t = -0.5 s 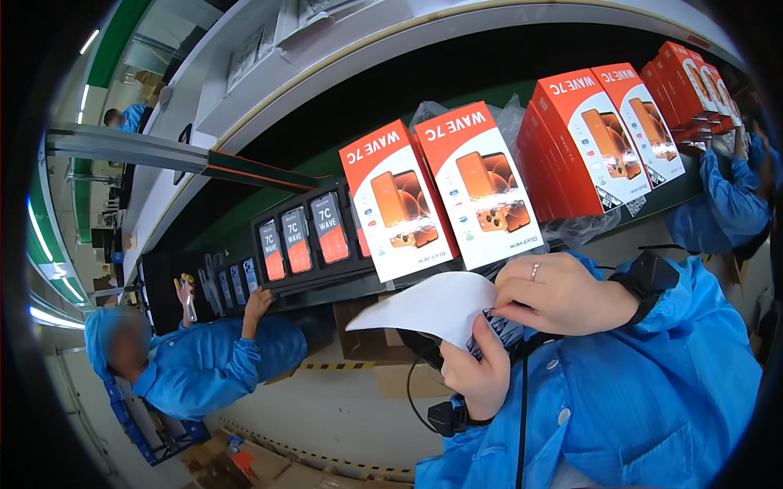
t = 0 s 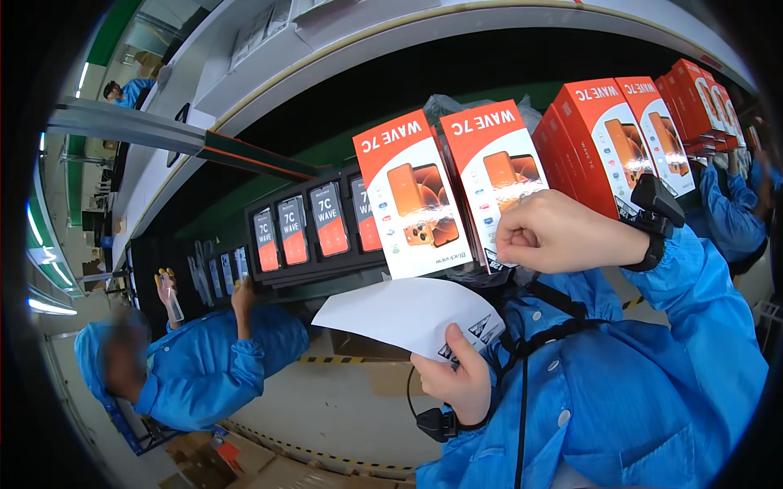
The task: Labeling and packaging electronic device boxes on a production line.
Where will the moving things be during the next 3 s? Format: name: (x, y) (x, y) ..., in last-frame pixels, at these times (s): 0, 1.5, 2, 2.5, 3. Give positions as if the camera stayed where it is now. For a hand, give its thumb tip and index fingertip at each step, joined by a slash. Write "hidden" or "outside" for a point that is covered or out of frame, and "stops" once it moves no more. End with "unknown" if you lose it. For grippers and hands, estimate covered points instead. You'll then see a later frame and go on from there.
white sticker backing sheet: (410, 317) (382, 348) (369, 342) (342, 338) (340, 329)
black triangular sticker: hidden hidden (425, 343) (402, 269) (407, 273)
left hand: (446, 330)/(424, 328) (438, 363)/(432, 351) (447, 355)/(420, 342) (378, 347)/(360, 344) (379, 340)/(361, 337)
right hand: (509, 258)/(518, 254) (461, 369)/(450, 351) (439, 349)/(436, 333) (417, 269)/(427, 264) (419, 270)/(428, 259)

